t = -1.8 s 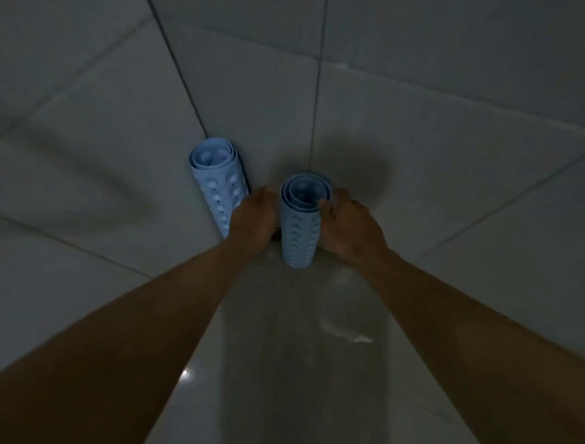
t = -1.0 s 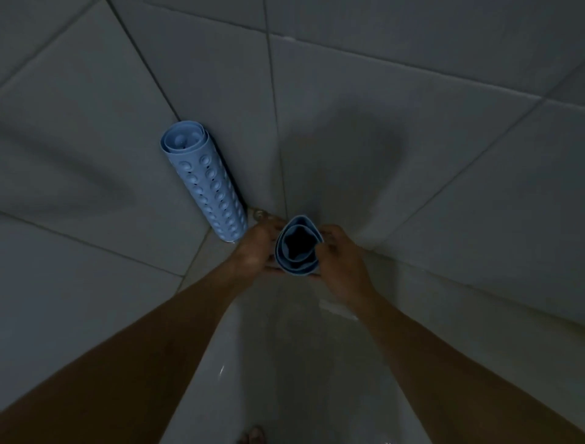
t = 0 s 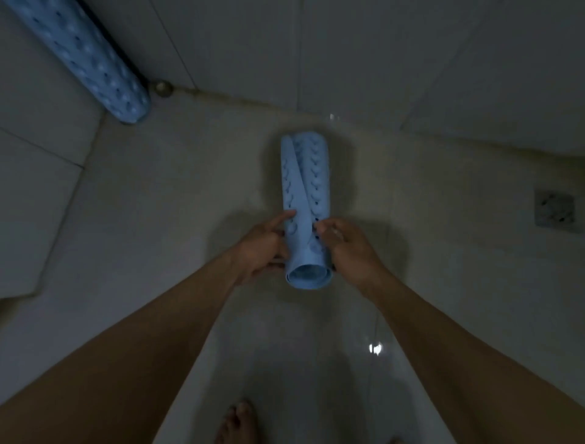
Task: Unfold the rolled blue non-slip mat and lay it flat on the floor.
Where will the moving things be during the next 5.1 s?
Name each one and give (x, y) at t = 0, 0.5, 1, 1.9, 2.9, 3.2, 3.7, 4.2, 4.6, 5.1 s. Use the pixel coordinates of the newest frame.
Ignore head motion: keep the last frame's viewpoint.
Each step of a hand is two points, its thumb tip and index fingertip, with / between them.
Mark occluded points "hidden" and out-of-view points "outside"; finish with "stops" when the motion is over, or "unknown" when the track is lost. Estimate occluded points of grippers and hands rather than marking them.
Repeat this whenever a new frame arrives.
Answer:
blue non-slip mat: (306, 209) (308, 218) (316, 224) (303, 224) (301, 223) (303, 222) (313, 223) (324, 223) (331, 227) (332, 230)
left hand: (290, 256)/(299, 214) (313, 238)/(293, 214) (304, 226)/(302, 206) (297, 236)/(282, 210) (290, 226)/(276, 199) (291, 227)/(277, 199) (303, 231)/(298, 208) (336, 241)/(331, 218) (359, 244)/(352, 219) (395, 256)/(392, 229)
right hand: (319, 227)/(312, 230) (325, 265)/(325, 230) (325, 235)/(343, 208) (317, 235)/(340, 208) (310, 243)/(326, 213) (315, 243)/(333, 214) (331, 236)/(361, 211) (375, 250)/(384, 224) (396, 256)/(427, 237) (424, 269)/(446, 251)

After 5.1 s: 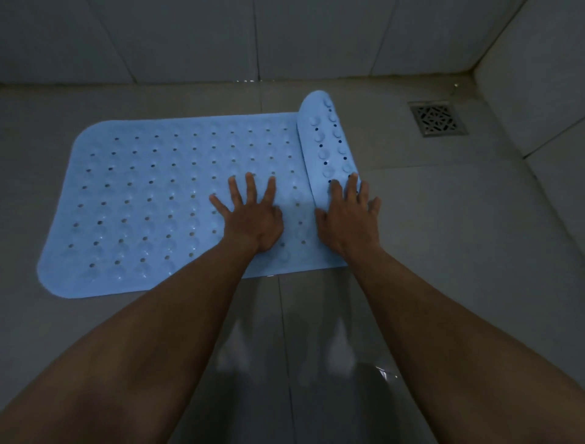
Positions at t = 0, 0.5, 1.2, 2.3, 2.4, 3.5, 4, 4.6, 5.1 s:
blue non-slip mat: (203, 200) (217, 198) (243, 197) (239, 188) stops
left hand: (283, 204)/(270, 174) (311, 208)/(295, 182) (351, 208)/(342, 180) (168, 173)/(161, 152) (147, 163)/(136, 143) (149, 150)/(132, 123) (148, 150)/(135, 126) (301, 147)/(293, 124) (316, 149)/(302, 123)
right hand: (320, 207)/(337, 180) (363, 206)/(371, 175) (380, 209)/(387, 186) (229, 177)/(242, 147) (207, 173)/(218, 144) (173, 149)/(179, 125) (175, 151)/(180, 125) (324, 140)/(335, 118) (334, 145)/(341, 124)

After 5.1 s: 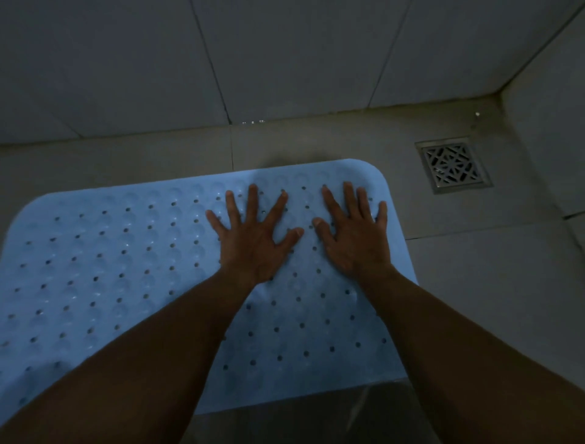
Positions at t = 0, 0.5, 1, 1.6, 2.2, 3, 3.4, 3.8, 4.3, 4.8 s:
left hand: (297, 226)/(280, 189) (297, 227)/(280, 191) (182, 268)/(169, 227) (81, 346)/(56, 302) (79, 346)/(58, 301) (302, 305)/(277, 261) (303, 303)/(281, 263) (301, 303)/(281, 262) (176, 279)/(168, 234) outside
right hand: (320, 220)/(329, 187) (321, 220)/(330, 187) (238, 248)/(255, 209) (105, 336)/(126, 286) (112, 334)/(141, 283) (324, 291)/(340, 252) (326, 292)/(346, 253) (334, 289)/(342, 253) (261, 268)/(277, 224) outside

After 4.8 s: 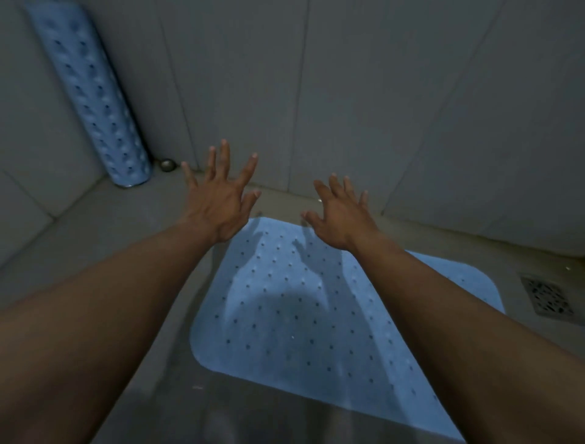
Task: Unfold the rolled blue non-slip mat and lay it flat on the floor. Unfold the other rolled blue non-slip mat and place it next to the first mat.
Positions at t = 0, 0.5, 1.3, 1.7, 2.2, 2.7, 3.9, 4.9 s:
blue non-slip mat: (93, 96) (93, 96) (104, 105) (105, 111) (118, 116) (157, 108) (277, 236) (314, 428)
left hand: (257, 187)/(252, 151) (93, 85)/(71, 42) (56, 39)/outside (58, 44)/(50, 17) (77, 70)/(49, 34) (91, 22)/outside (438, 219)/(342, 139) outside
right hand: (305, 208)/(318, 177) (179, 107)/(192, 62) (98, 63)/(103, 33) (86, 91)/(97, 56) (86, 102)/(93, 61) (113, 74)/(136, 29) (375, 279)/(384, 138) outside

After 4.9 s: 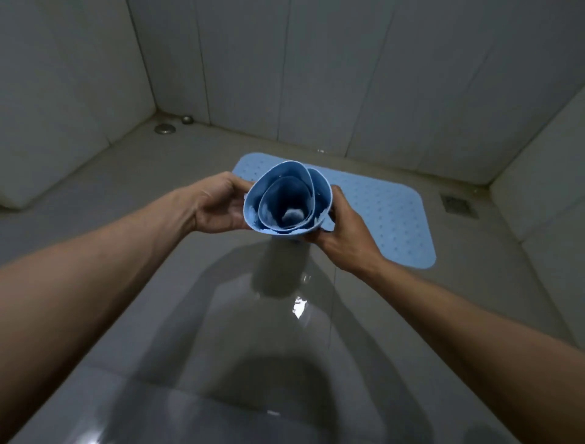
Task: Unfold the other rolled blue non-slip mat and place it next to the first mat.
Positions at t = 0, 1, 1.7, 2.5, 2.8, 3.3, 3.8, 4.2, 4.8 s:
blue non-slip mat: (288, 200) (286, 311) (282, 313) (266, 312) (265, 314) (261, 310) (280, 312) (286, 313) (309, 317)
left hand: (270, 206)/(283, 202) (282, 299)/(277, 279) (274, 295)/(271, 272) (262, 277)/(254, 268) (239, 289)/(242, 252) (236, 288)/(224, 248) (237, 290)/(212, 247) (244, 288)/(231, 251) (237, 293)/(231, 263)
right hand: (295, 231)/(309, 187) (291, 310)/(309, 303) (295, 321)/(313, 296) (304, 333)/(326, 284) (271, 324)/(295, 299) (257, 340)/(296, 304) (292, 351)/(328, 311) (265, 330)/(296, 300) (307, 341)/(332, 312)

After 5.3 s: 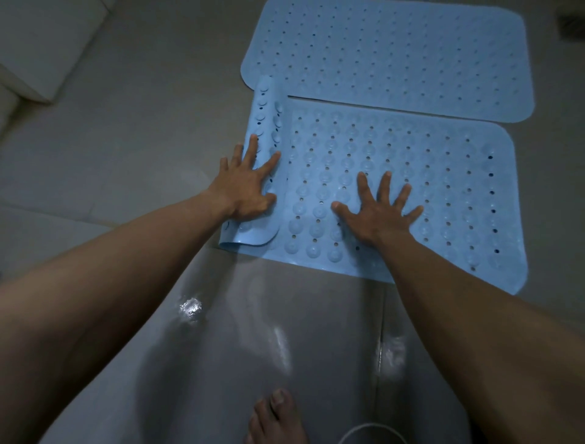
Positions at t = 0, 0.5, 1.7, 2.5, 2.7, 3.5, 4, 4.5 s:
blue non-slip mat: (370, 190) (389, 191) (373, 192) (370, 192) (366, 189) (350, 187) (353, 185) (354, 186)
left hand: (276, 193)/(277, 149) (280, 179)/(258, 142) (277, 183)/(249, 155) (275, 180)/(245, 154) (275, 180)/(245, 154) (292, 177)/(261, 149) (286, 175)/(258, 147) (288, 174)/(258, 146)
right hand: (334, 203)/(362, 175) (366, 208)/(395, 180) (357, 205)/(389, 176) (354, 203)/(387, 174) (355, 203)/(387, 175) (440, 197)/(486, 182) stops

